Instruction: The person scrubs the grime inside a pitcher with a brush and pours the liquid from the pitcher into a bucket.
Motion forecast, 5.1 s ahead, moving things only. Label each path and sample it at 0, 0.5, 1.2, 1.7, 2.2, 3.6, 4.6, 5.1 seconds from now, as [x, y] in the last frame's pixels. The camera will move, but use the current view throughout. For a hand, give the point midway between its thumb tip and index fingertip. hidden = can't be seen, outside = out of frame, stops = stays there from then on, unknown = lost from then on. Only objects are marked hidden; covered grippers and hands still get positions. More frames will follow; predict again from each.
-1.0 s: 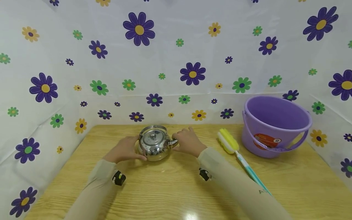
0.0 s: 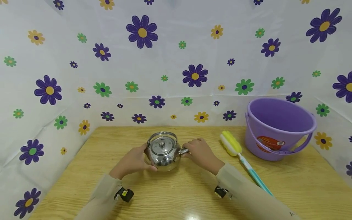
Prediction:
stainless steel teapot: [163, 154] [179, 170] [188, 180] [189, 183] [187, 182] [188, 176] [186, 170] [188, 168]
round steel teapot lid: [162, 145] [178, 160] [188, 171] [187, 174] [187, 173] [188, 166] [187, 156] [179, 163]
left hand: [151, 153] [163, 166] [173, 176] [174, 178] [163, 170] [183, 162] [181, 152] [174, 161]
right hand: [177, 151] [194, 165] [203, 176] [203, 178] [203, 178] [201, 170] [199, 163] [199, 164]

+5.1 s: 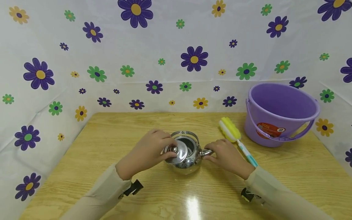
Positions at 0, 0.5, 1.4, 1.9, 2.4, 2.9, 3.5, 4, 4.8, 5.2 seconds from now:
round steel teapot lid: [175, 152] [175, 182] [175, 197] stops
perforated steel strainer cup: [189, 147] [182, 148] [182, 147] stops
left hand: [171, 149] [170, 177] [170, 192] [170, 193] [167, 185] [154, 142] [165, 145] [167, 148] stops
right hand: [197, 151] [197, 151] [196, 149] [196, 149] [197, 148] [197, 149] [189, 144] [180, 154] [180, 153] [180, 151]

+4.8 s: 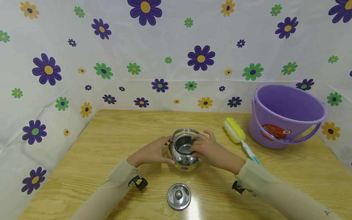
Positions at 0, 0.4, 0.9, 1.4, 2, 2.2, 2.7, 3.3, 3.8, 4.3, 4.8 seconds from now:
perforated steel strainer cup: [185, 145] [185, 145] [186, 144] [186, 143] [192, 142] [196, 145] [205, 171] [206, 188] [208, 191] stops
right hand: [185, 152] [185, 150] [186, 150] [186, 148] [191, 148] [195, 152] [205, 175] [205, 191] [208, 196] stops

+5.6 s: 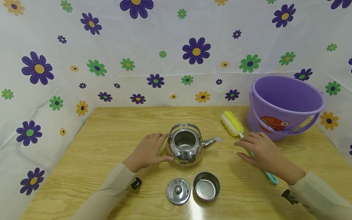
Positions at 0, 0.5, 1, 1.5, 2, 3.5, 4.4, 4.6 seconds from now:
left hand: [166, 143] [166, 143] [166, 143] [166, 143] [166, 144] [167, 129] [166, 127] [166, 125]
right hand: [227, 147] [232, 142] [235, 143] [237, 143] [235, 140] [237, 147] stops

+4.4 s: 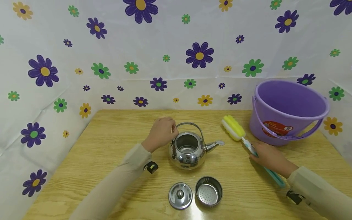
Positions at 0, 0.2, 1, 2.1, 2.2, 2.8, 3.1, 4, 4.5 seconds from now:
yellow sponge brush with teal handle: [251, 149] [252, 148] [255, 138] [244, 120] [239, 120] [228, 129] [223, 131] [201, 133] [199, 132]
right hand: [242, 151] [243, 151] [246, 140] [234, 120] [229, 121] [222, 128] [218, 130] [196, 135] [195, 133]

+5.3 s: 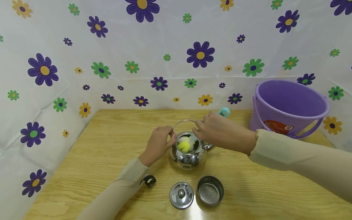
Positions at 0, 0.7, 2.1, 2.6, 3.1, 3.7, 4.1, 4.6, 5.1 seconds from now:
yellow sponge brush with teal handle: [201, 130] [196, 130] [196, 126] [202, 126] [200, 127] [209, 127] stops
right hand: [198, 129] [193, 129] [192, 124] [196, 122] [194, 124] [203, 126] [199, 127] [201, 125] [201, 128]

